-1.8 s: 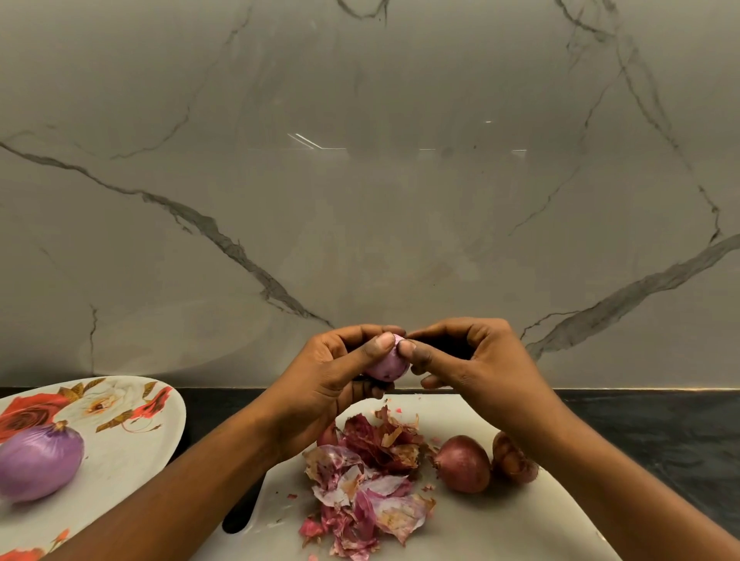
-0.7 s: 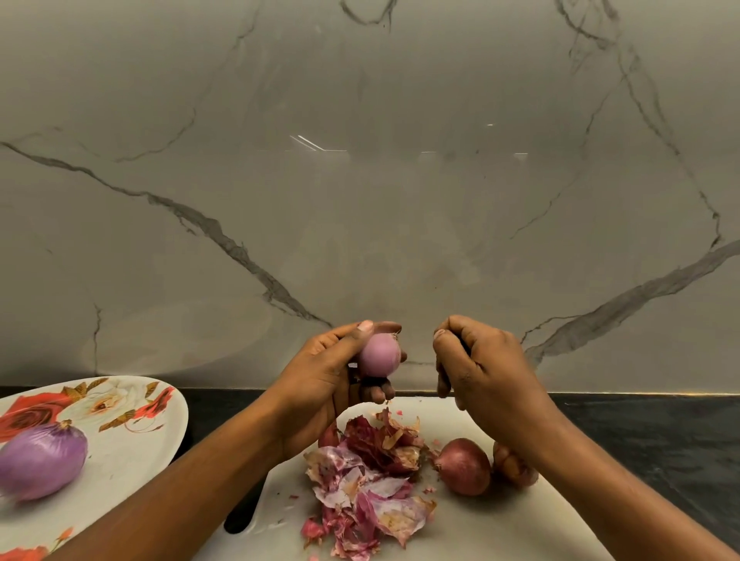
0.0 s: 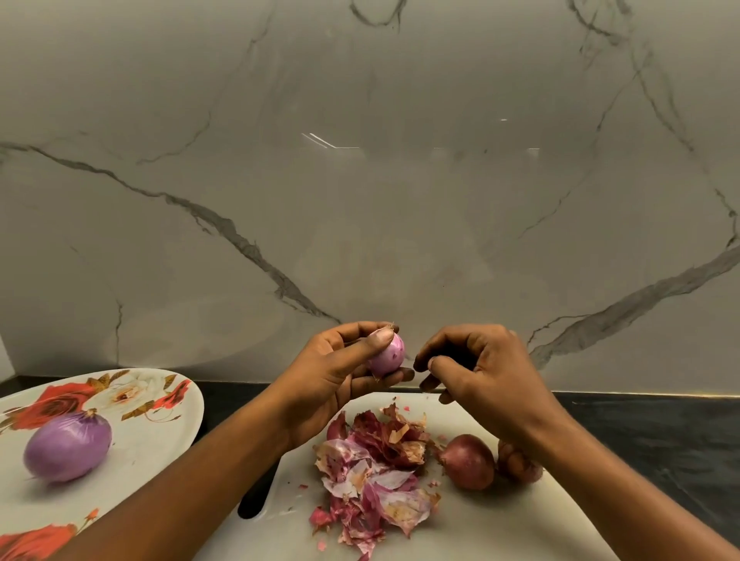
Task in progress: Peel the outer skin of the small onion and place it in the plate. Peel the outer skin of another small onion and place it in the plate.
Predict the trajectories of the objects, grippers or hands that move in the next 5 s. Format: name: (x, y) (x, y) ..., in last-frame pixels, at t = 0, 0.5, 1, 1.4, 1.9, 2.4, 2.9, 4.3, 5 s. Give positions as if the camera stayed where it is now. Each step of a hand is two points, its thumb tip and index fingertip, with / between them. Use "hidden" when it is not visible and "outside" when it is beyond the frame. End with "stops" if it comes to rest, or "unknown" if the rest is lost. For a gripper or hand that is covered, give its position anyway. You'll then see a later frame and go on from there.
small peeled purple onion: (385, 353) (311, 365) (52, 480) (61, 495) stops
small red-skinned onion: (468, 462) (468, 462) (468, 462) (468, 462) (468, 462) (466, 461) (439, 361) (427, 356) (425, 359)
left hand: (387, 338)/(395, 332) (328, 366)/(321, 337) (89, 504)/(89, 441) (98, 516)/(97, 454) (300, 402)/(286, 373) (428, 374)/(421, 376) (410, 360)/(411, 354) (392, 354)/(398, 350) (398, 378)/(405, 383)
right hand: (438, 361)/(419, 368) (437, 372)/(428, 410) (396, 405)/(403, 423) (398, 418)/(407, 424) (430, 427)/(426, 420) (471, 493)/(440, 449) (426, 392)/(424, 348) (417, 384)/(412, 335) (423, 384)/(411, 344)

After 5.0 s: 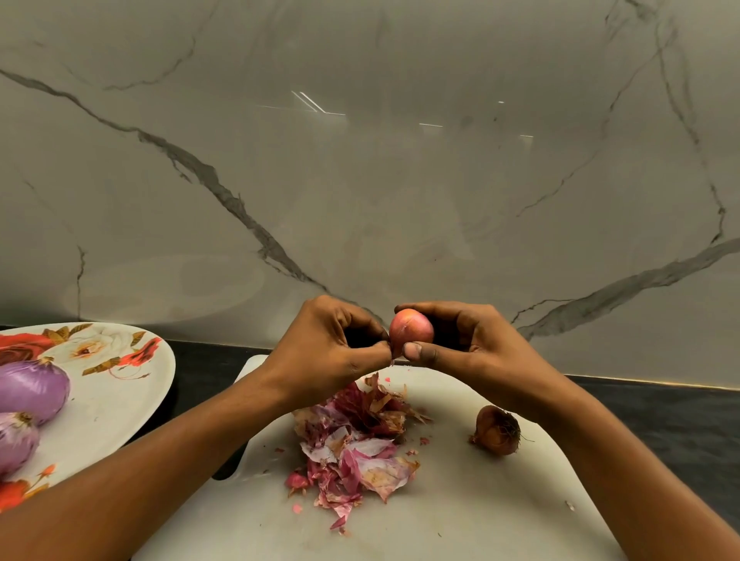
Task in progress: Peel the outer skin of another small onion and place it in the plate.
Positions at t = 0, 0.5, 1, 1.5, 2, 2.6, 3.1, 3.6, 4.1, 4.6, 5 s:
small red-skinned onion: (412, 331) (419, 324) (414, 327) (396, 339) (396, 335) (395, 342) (398, 334) (391, 319) (395, 332) (399, 335) (394, 325)
left hand: (384, 348)/(391, 353) (385, 325)/(390, 326) (388, 326)/(394, 310) (398, 354)/(397, 315) (397, 354)/(394, 316) (402, 356)/(400, 319) (398, 350)/(398, 312) (384, 332)/(390, 299) (393, 342)/(397, 308) (396, 344)/(396, 309) (388, 334)/(396, 301)
right hand: (410, 354)/(400, 314) (410, 345)/(415, 310) (402, 358)/(423, 311) (411, 335)/(407, 322) (418, 331)/(409, 320) (413, 335)/(410, 325) (419, 318)/(417, 322) (439, 308)/(441, 320) (413, 333)/(408, 309) (420, 318)/(409, 311) (426, 316)/(424, 315)

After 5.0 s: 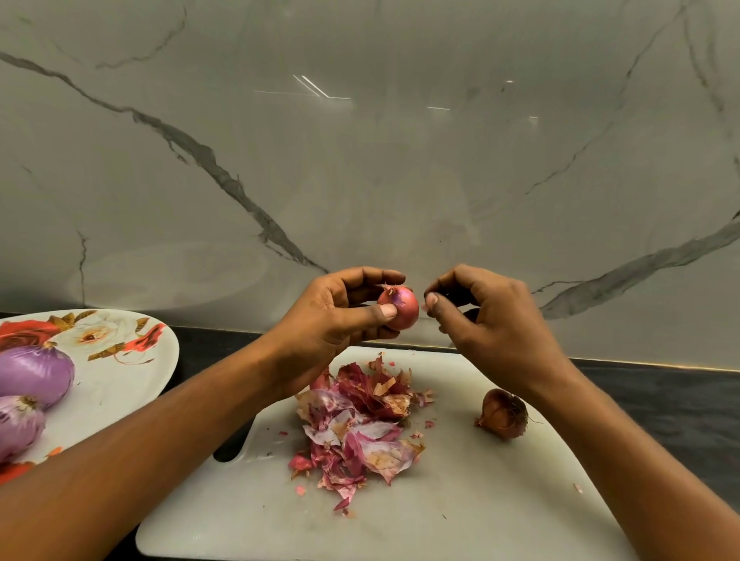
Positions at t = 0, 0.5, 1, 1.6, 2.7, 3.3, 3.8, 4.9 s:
small red-skinned onion: (398, 308) (396, 312) (393, 303) (395, 310) (404, 322) (403, 313) (396, 310) (396, 301)
left hand: (392, 317)/(400, 284) (399, 325)/(399, 290) (387, 314)/(394, 282) (385, 307)/(395, 288) (398, 328)/(395, 295) (392, 318)/(394, 281) (395, 320)/(392, 277) (387, 306)/(390, 268)
right hand: (431, 298)/(428, 297) (419, 314)/(411, 293) (428, 306)/(420, 299) (408, 319)/(404, 282) (417, 304)/(411, 309) (443, 280)/(436, 294) (417, 307)/(412, 295) (426, 300)/(425, 291)

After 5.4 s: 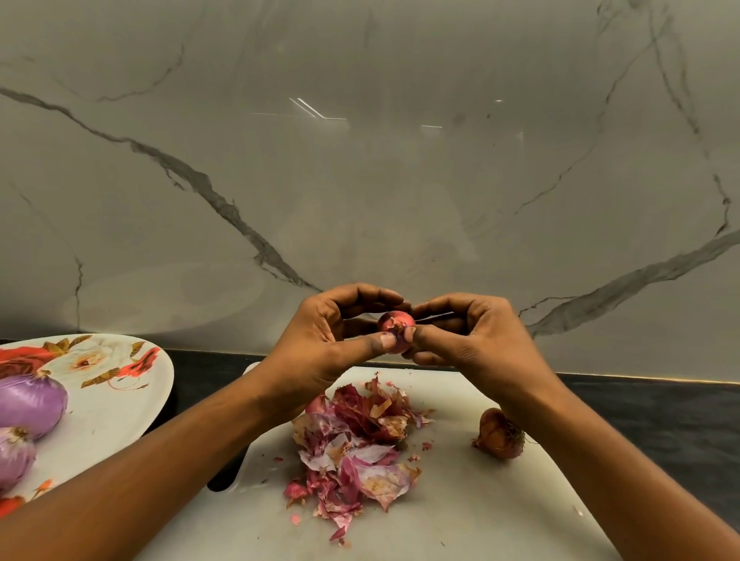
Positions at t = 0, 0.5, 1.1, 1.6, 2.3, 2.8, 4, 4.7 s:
left hand: (389, 345)/(394, 306) (389, 338)/(392, 297) (389, 341)/(391, 298) (393, 342)/(390, 297) (384, 332)/(385, 288) (387, 336)/(399, 303) (389, 338)/(398, 306) (383, 325)/(393, 293)
right hand: (411, 335)/(411, 315) (417, 321)/(411, 313) (424, 321)/(414, 310) (415, 332)/(410, 323) (421, 328)/(420, 328) (414, 325)/(408, 320) (409, 338)/(402, 313) (421, 331)/(404, 307)

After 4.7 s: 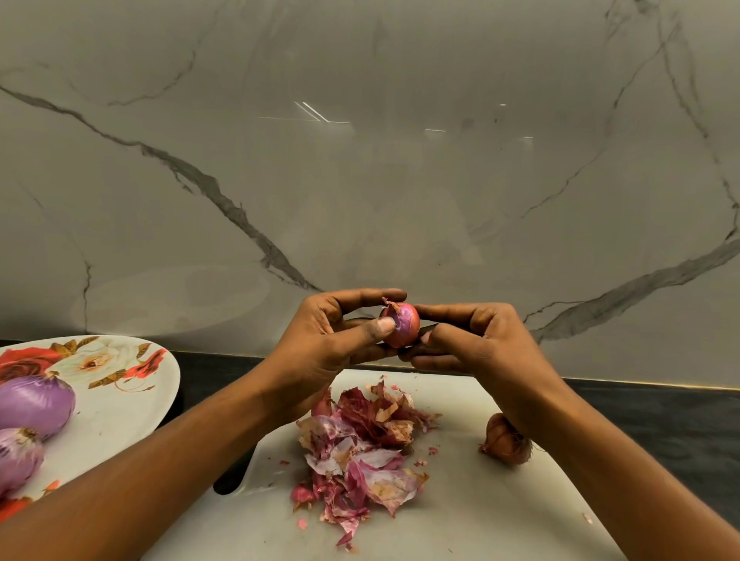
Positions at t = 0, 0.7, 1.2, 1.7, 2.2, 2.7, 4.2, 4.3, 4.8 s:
left hand: (389, 328)/(399, 297) (384, 320)/(398, 301) (393, 336)/(405, 309) (387, 327)/(397, 299) (391, 329)/(397, 297) (376, 316)/(390, 295) (395, 339)/(399, 306) stops
right hand: (428, 335)/(411, 311) (430, 322)/(424, 326) (418, 339)/(412, 317) (432, 318)/(423, 322) (425, 334)/(424, 336) (424, 350)/(425, 339) (419, 334)/(418, 327) stops

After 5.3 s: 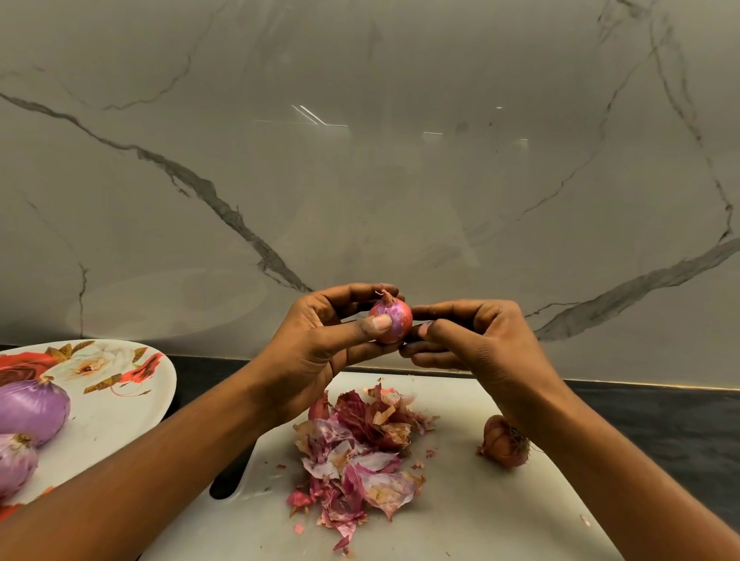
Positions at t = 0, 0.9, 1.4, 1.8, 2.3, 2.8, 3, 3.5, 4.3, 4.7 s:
small red-skinned onion: (391, 320) (390, 328) (389, 328) (393, 333) (391, 323) (393, 333) (396, 339) (398, 339) (394, 338) (394, 344)
left hand: (382, 328)/(392, 297) (393, 342)/(390, 305) (390, 347)/(387, 309) (400, 348)/(394, 312) (384, 321)/(394, 299) (386, 334)/(396, 310) (390, 341)/(403, 313) (388, 339)/(405, 315) (379, 331)/(403, 312) (380, 338)/(406, 318)
right hand: (424, 329)/(414, 315) (415, 337)/(413, 327) (418, 338)/(411, 327) (411, 334)/(412, 341) (423, 329)/(424, 337) (436, 330)/(420, 321) (417, 332)/(411, 321) (428, 335)/(416, 323) (433, 326)/(415, 321) (417, 335)/(408, 326)

